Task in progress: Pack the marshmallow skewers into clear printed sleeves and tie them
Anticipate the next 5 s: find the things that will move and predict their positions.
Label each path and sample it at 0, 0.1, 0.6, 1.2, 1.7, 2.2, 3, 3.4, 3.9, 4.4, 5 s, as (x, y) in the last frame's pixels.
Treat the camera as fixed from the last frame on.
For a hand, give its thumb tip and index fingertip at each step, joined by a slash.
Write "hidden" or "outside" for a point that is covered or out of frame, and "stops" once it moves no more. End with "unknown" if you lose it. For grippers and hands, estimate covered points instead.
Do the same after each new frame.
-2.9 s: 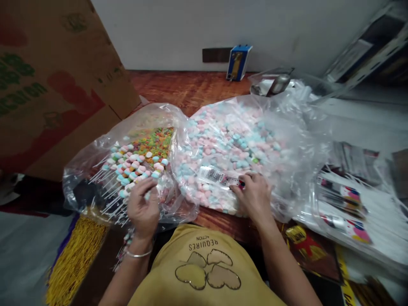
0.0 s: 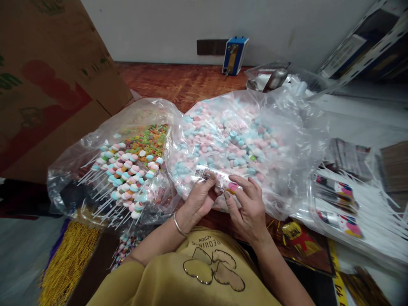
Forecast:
clear printed sleeve: (220, 181) (217, 181) (201, 179) (64, 226) (89, 202) (119, 187) (160, 183) (181, 183) (173, 180) (171, 180) (180, 172)
pastel marshmallow skewer: hidden hidden hidden (151, 169) (163, 171) (170, 155) (177, 165) (189, 162) (202, 174) (208, 192) (206, 191)
left hand: (219, 175)/(213, 179) (216, 172)/(213, 179) (200, 168)/(199, 177) (60, 218)/(70, 220) (92, 192)/(95, 199) (121, 176)/(119, 185) (160, 171)/(163, 177) (184, 177)/(184, 175) (178, 176)/(178, 177) (180, 177)/(178, 178) (187, 169)/(190, 171)
right hand: (228, 195)/(223, 186) (227, 196)/(225, 183) (225, 198)/(223, 189) (144, 186)/(143, 187) (168, 188)/(168, 189) (164, 174)/(170, 177) (181, 188)/(190, 186) (197, 185)/(196, 185) (217, 195)/(213, 189) (233, 211)/(227, 206) (223, 213)/(218, 204)

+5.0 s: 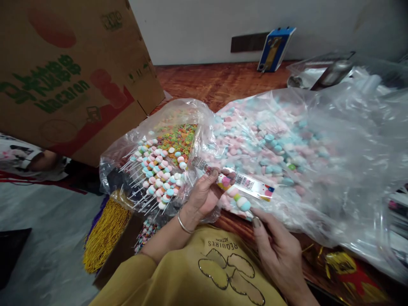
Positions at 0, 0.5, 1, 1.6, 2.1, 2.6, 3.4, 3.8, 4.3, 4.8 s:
clear printed sleeve: (210, 172) (216, 167) (216, 162) (218, 167) (222, 168) (227, 166) (227, 171) (229, 164) (237, 160) (231, 158)
pastel marshmallow skewer: (235, 195) (231, 194) (234, 186) (231, 189) (236, 189) (238, 187) (237, 189) (240, 188) (247, 185) (246, 183)
left hand: (219, 170)/(219, 172) (222, 168)/(226, 170) (216, 164)/(227, 163) (228, 162)/(231, 174) (229, 166)/(235, 172) (236, 168)/(241, 179) (230, 160)/(230, 169) (230, 162)/(237, 177) (240, 167)/(244, 171) (238, 163)/(242, 171)
right hand: (254, 222)/(248, 211) (248, 220)/(242, 216) (249, 213)/(246, 207) (241, 216)/(237, 208) (248, 208)/(241, 218) (247, 210)/(241, 213) (248, 210)/(244, 208) (250, 209)/(247, 214) (253, 208)/(250, 206) (254, 210)/(248, 202)

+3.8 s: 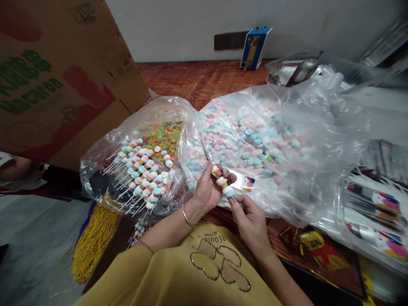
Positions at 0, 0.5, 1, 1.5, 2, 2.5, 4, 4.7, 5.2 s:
clear printed sleeve: (210, 159) (218, 155) (211, 153) (225, 149) (228, 151) (225, 155) (216, 150) (220, 149) (227, 150)
pastel marshmallow skewer: (222, 181) (228, 178) (226, 177) (234, 176) (234, 177) (235, 179) (228, 170) (231, 168) (236, 168)
left hand: (212, 157)/(219, 172) (220, 162)/(225, 165) (216, 157)/(222, 165) (233, 172)/(232, 165) (227, 178)/(225, 169) (229, 183)/(231, 180) (220, 145)/(230, 155) (229, 148)/(233, 156) (236, 156)/(240, 150)
right hand: (231, 200)/(230, 206) (234, 199)/(232, 198) (235, 201)/(230, 194) (238, 199)/(232, 202) (237, 199)/(230, 201) (238, 200)/(231, 204) (236, 194)/(235, 187) (239, 191)/(233, 194) (246, 188)/(238, 193)

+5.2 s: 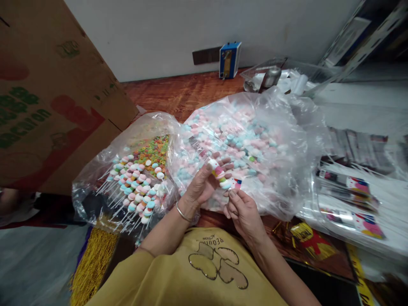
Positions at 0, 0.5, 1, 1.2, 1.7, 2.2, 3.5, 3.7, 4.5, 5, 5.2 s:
clear printed sleeve: (208, 158) (204, 163) (209, 159) (211, 156) (208, 162) (211, 159) (214, 171) (212, 171) (218, 173) (217, 163) (227, 160)
pastel marshmallow skewer: (219, 173) (218, 177) (220, 174) (222, 171) (216, 171) (214, 165) (215, 173) (213, 174) (219, 175) (217, 164) (228, 161)
left hand: (215, 163)/(221, 156) (213, 153)/(217, 158) (230, 167)/(231, 177) (222, 166)/(227, 164) (222, 161)/(224, 164) (218, 165)/(225, 163) (214, 154)/(219, 164) (214, 155)/(214, 163) (221, 159)/(225, 165) (235, 170)/(232, 177) (237, 176)/(232, 172)
right hand: (230, 191)/(225, 196) (227, 198)/(223, 198) (227, 194)/(225, 199) (230, 194)/(226, 198) (224, 193)/(223, 197) (227, 192)/(224, 200) (225, 196)/(224, 205) (227, 198)/(224, 204) (228, 188)/(223, 198) (229, 190)/(225, 195) (235, 187)/(230, 192)

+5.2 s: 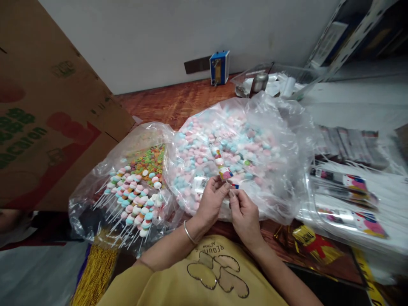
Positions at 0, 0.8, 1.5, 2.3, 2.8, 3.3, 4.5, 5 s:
clear printed sleeve: (221, 166) (221, 170) (206, 174) (205, 181) (215, 192) (229, 190) (243, 179) (244, 221)
pastel marshmallow skewer: (221, 167) (222, 172) (207, 175) (205, 183) (214, 193) (227, 191) (242, 181) (243, 220)
gold twist tie: hidden hidden hidden hidden hidden (260, 227) (235, 199) (230, 204)
left hand: (231, 182)/(227, 178) (230, 200)/(232, 202) (224, 185)/(226, 185) (213, 198)/(212, 201) (216, 204)/(216, 206) (217, 202)/(221, 208) (237, 200)/(231, 201) (232, 203)/(234, 206)
right hand: (230, 193)/(226, 198) (236, 195)/(232, 201) (226, 194)/(225, 189) (220, 220)/(221, 227) (260, 237)/(256, 234) (266, 235)/(262, 238) (236, 201)/(238, 196) (234, 209)/(235, 214)

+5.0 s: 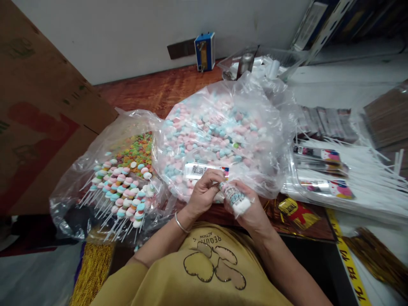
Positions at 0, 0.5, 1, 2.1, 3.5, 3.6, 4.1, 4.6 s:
clear printed sleeve: (235, 198) (226, 183) (227, 199) hidden hidden hidden hidden hidden
pastel marshmallow skewer: (233, 197) (227, 187) (227, 199) hidden hidden hidden hidden hidden
left hand: (223, 183)/(224, 185) (221, 190)/(236, 198) (218, 211)/(244, 212) unknown
right hand: (225, 187)/(226, 193) (231, 202)/(228, 207) (230, 194)/(231, 200) (224, 170)/(226, 166) (212, 175)/(216, 180) (212, 174)/(216, 183) (214, 172)/(219, 183) (215, 185)/(210, 171)

